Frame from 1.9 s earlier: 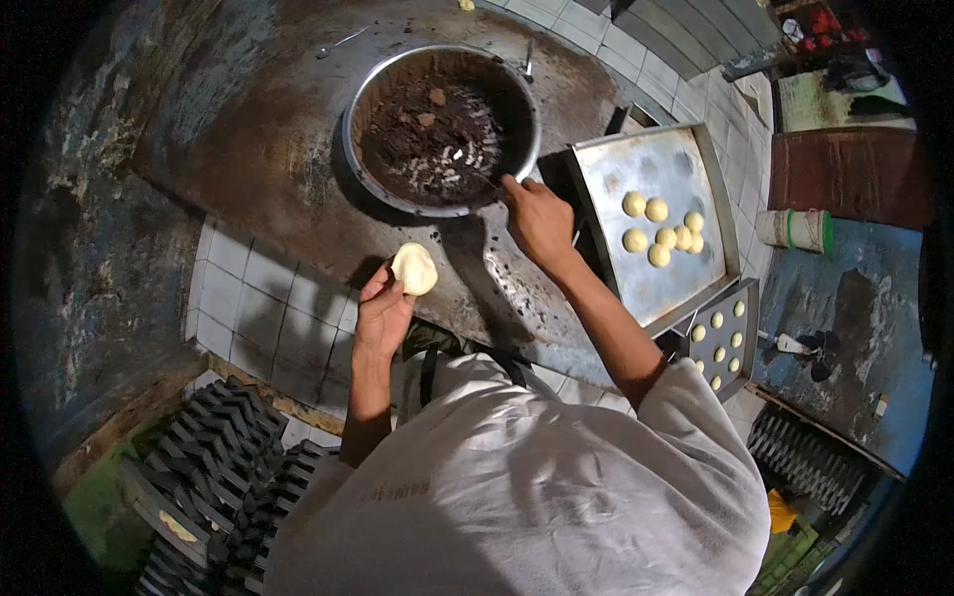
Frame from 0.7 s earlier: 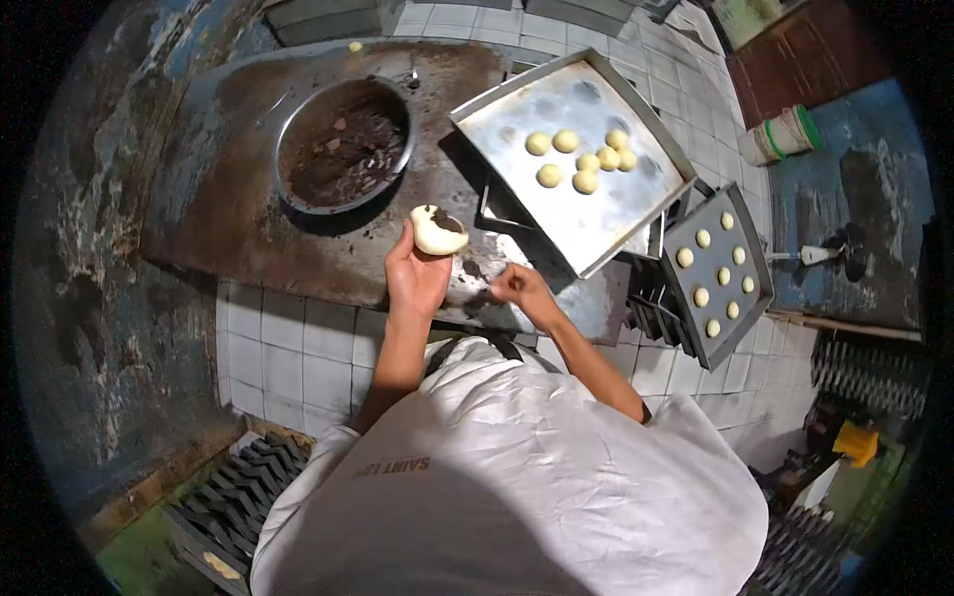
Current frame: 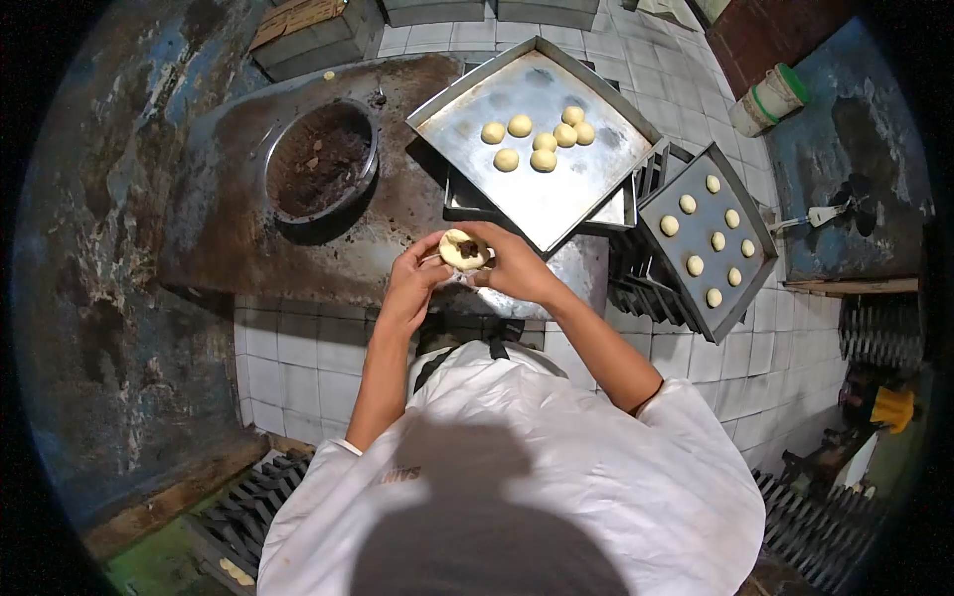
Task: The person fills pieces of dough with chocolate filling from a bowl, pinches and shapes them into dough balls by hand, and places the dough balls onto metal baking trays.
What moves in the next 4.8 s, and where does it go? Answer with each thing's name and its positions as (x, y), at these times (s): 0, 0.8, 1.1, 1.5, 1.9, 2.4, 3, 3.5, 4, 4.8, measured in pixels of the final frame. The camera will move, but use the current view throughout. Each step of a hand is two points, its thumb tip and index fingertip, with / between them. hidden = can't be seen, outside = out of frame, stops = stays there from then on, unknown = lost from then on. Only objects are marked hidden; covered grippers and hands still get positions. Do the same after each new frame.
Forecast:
metal spoon: hidden hidden (507, 273) (507, 273) (507, 273) (507, 273) (507, 273) (507, 273) (507, 273) (393, 213)
pale dough ball: (464, 249) (345, 236) (325, 234) (319, 243) (316, 246) (394, 240) (535, 202) stops
pale dough ball: (505, 159) (505, 159) (505, 159) (505, 159) (505, 159) (505, 159) (505, 159) (505, 159) (506, 160) (424, 244)
left hand: (452, 267)/(451, 237) (315, 237)/(330, 215) (300, 219)/(314, 210) (287, 242)/(301, 215) (289, 236)/(305, 228) (377, 209)/(392, 220) (429, 241)/(438, 229) (354, 317)/(358, 310) (411, 241)/(414, 237) (395, 227)/(420, 224)
right hand: (471, 278)/(459, 227) (341, 238)/(349, 232) (316, 255)/(313, 229) (311, 246)/(318, 239) (304, 242)/(309, 232) (384, 247)/(388, 231) (530, 216)/(536, 184) (505, 184)/(509, 150) (510, 157)/(511, 158) (467, 226)/(460, 244)

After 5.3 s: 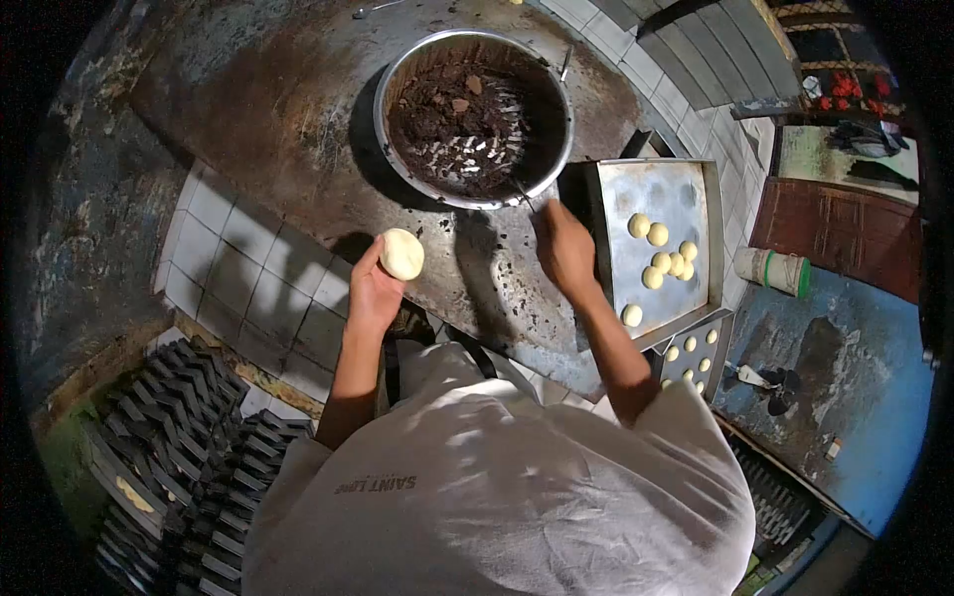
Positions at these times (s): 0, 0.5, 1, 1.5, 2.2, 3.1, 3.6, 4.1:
metal spoon: (525, 198) (515, 209) (504, 220) (586, 397) (610, 409) hidden hidden (581, 356)
pale dough ball: (400, 253) (345, 250) (408, 271) (470, 367) (593, 382) (625, 367) (652, 411) (600, 409)
left hand: (377, 238)/(390, 232) (319, 238)/(331, 232) (382, 270)/(394, 254) (444, 375)/(461, 352) (583, 381)/(602, 367) (612, 385)/(627, 351) (661, 425)/(670, 405) (606, 407)/(609, 398)
right hand: (543, 221)/(546, 212) (462, 145)/(468, 150) (521, 229)/(527, 233) (591, 392)/(590, 393) (610, 409)/(605, 406) (621, 394)/(655, 362) (654, 421)/(669, 409) (605, 428)/(629, 416)

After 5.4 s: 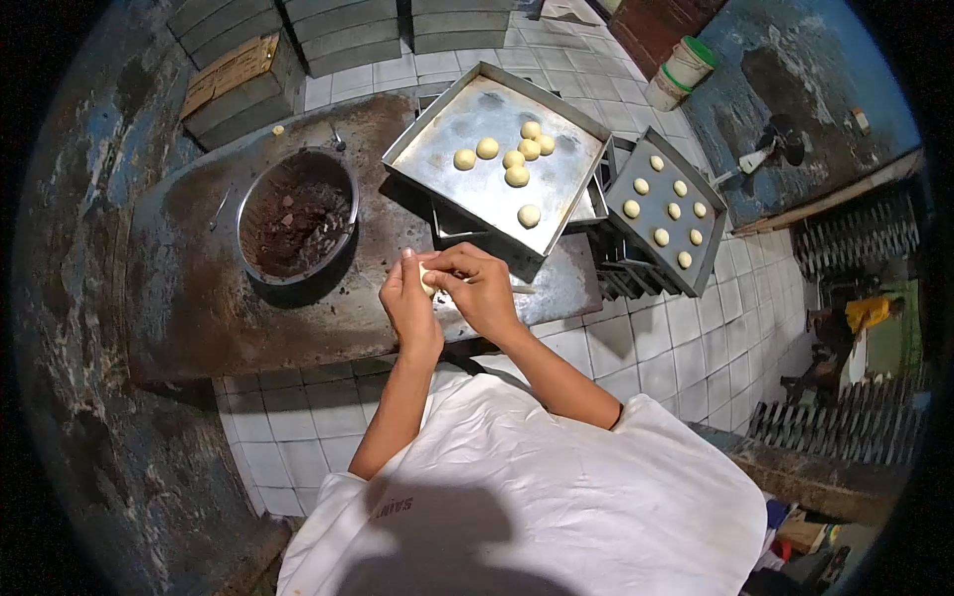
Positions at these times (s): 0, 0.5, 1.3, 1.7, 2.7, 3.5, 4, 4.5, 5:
metal spoon: (522, 289) (522, 289) (522, 289) (522, 289) (337, 228) (290, 248) (447, 285) hidden hidden
pale dough ball: (426, 279) (487, 225) hidden hidden (481, 185) stops
pale dough ball: (464, 159) (464, 159) (463, 155) (463, 177) (309, 333) (264, 322) (379, 254) (463, 270) (431, 258)
left hand: (404, 253)/(427, 255) (442, 249)/(436, 240) (375, 358)/(374, 355) (452, 183)/(440, 176) (281, 314)/(288, 314) (240, 323)/(246, 314) (345, 248)/(360, 235) (434, 255)/(450, 246) (438, 276)/(419, 249)
right hand: (430, 282)/(430, 267) (495, 230)/(484, 215) (461, 155)/(459, 135) (481, 152)/(472, 160) (358, 235)/(346, 224) (298, 245)/(303, 243) (455, 291)/(460, 288) (482, 241)/(456, 247) (455, 266)/(450, 234)

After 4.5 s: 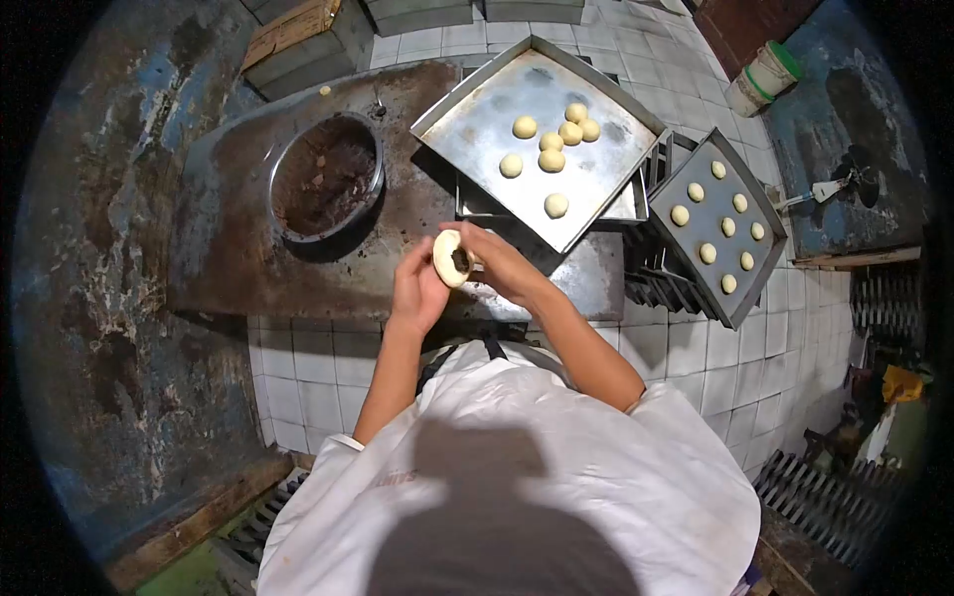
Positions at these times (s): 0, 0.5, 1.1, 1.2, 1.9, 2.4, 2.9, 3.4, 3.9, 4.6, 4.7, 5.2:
metal spoon: hidden hidden (518, 279) (518, 279) (518, 279) (518, 279) (518, 279) (518, 279) (518, 279) (504, 265) (502, 263) (491, 253)
pale dough ball: (450, 258) (412, 242) (325, 256) (314, 254) (319, 264) (382, 239) (457, 197) (465, 138) stops
pale dough ball: (525, 128) (525, 128) (525, 128) (525, 128) (525, 128) (525, 128) (525, 128) (525, 128) (533, 118) (478, 208) (465, 226) (377, 258)
left hand: (421, 239)/(444, 230) (411, 263)/(399, 233) (294, 254)/(299, 239) (285, 246)/(292, 238) (288, 260)/(304, 247) (355, 215)/(371, 222) (434, 162)/(458, 166) (343, 303)/(351, 297) (363, 264)/(371, 259) (466, 178)/(478, 176) (448, 194)/(466, 193) (334, 233)/(346, 231)
right hand: (464, 233)/(444, 234) (426, 257)/(425, 222) (315, 274)/(315, 246) (295, 284)/(289, 255) (310, 283)/(302, 265) (365, 244)/(369, 229) (441, 192)/(437, 191) (457, 141)/(458, 117) (495, 114)/(500, 96) (487, 172)/(486, 177) (475, 185)/(478, 192) (493, 269)/(492, 259)

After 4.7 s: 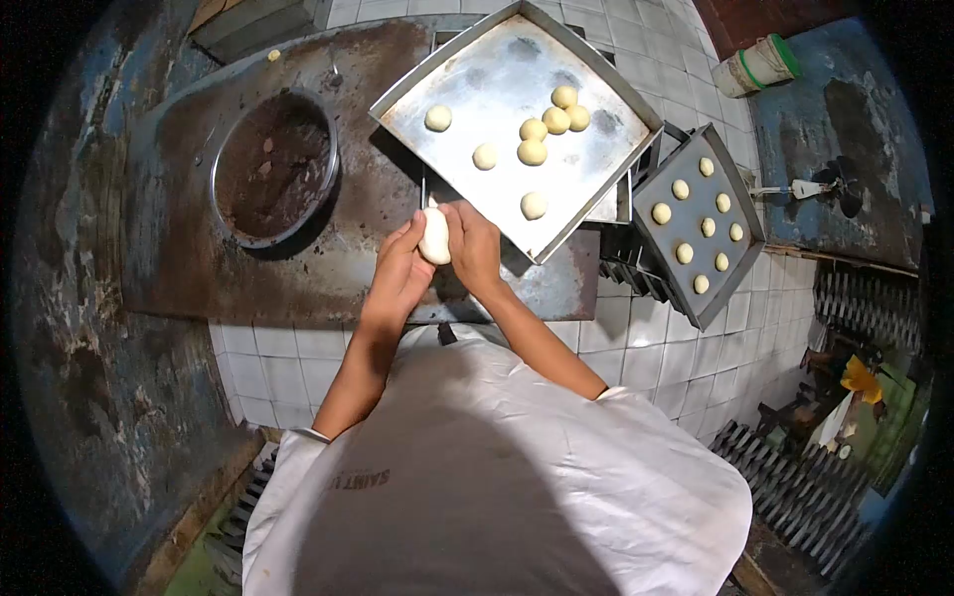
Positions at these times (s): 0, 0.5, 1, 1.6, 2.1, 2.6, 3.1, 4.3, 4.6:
metal spoon: (473, 264) (463, 254) (289, 214) (299, 202) (379, 246) hidden hidden (491, 281) (491, 281)
pale dough ball: (434, 234) (327, 263) (263, 288) (256, 277) (343, 241) (424, 272) (392, 282) (254, 348) (274, 325)
left hand: (418, 216)/(437, 209) (286, 248)/(300, 243) (224, 285)/(233, 277) (221, 279)/(229, 271) (299, 246)/(316, 230) (368, 267)/(411, 248) (398, 333)/(379, 279) (212, 361)/(225, 349) (244, 326)/(257, 312)
right hand: (449, 206)/(452, 209) (463, 275)/(462, 266) (273, 203)/(267, 197) (294, 196)/(301, 193) (376, 267)/(387, 264) (451, 263)/(428, 260) (415, 316)/(395, 279) (234, 374)/(238, 359) (256, 364)/(248, 344)

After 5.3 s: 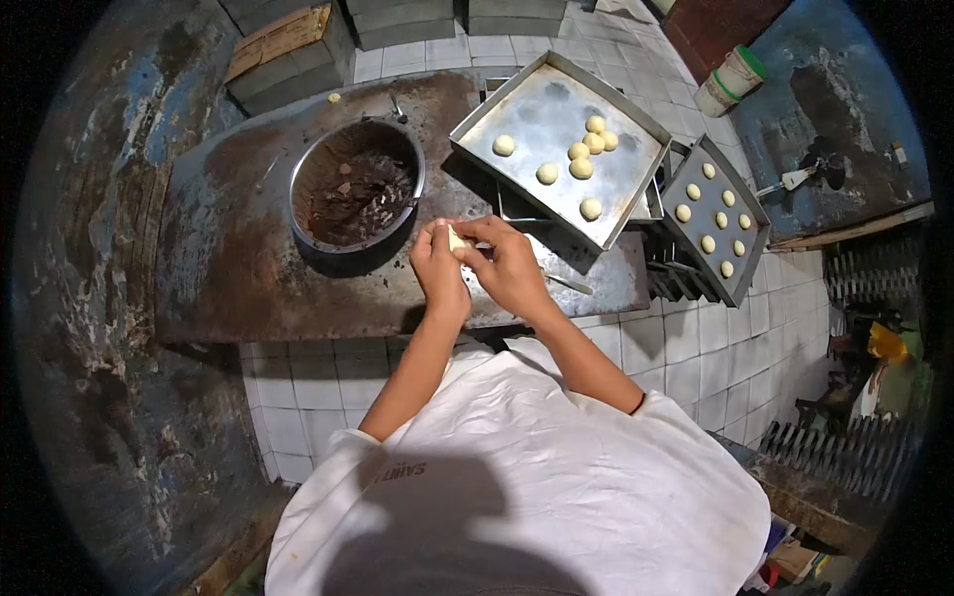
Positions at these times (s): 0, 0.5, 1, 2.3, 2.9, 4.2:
metal spoon: (563, 280) (563, 280) (563, 280) (563, 280) (553, 279) (378, 238)
pale dough ball: (458, 240) (560, 191) (531, 113) stops
pale dough ball: (580, 168) (580, 168) (580, 168) (586, 193) (452, 271) (371, 256)
left hand: (441, 222)/(453, 226) (563, 171)/(574, 181) (458, 220)/(456, 225) (596, 170)/(594, 170) (420, 238)/(432, 239) (325, 250)/(338, 236)
right hand: (459, 248)/(460, 233) (553, 191)/(542, 187) (529, 124)/(530, 108) (621, 155)/(609, 165) (563, 287)/(562, 272) (386, 238)/(394, 234)

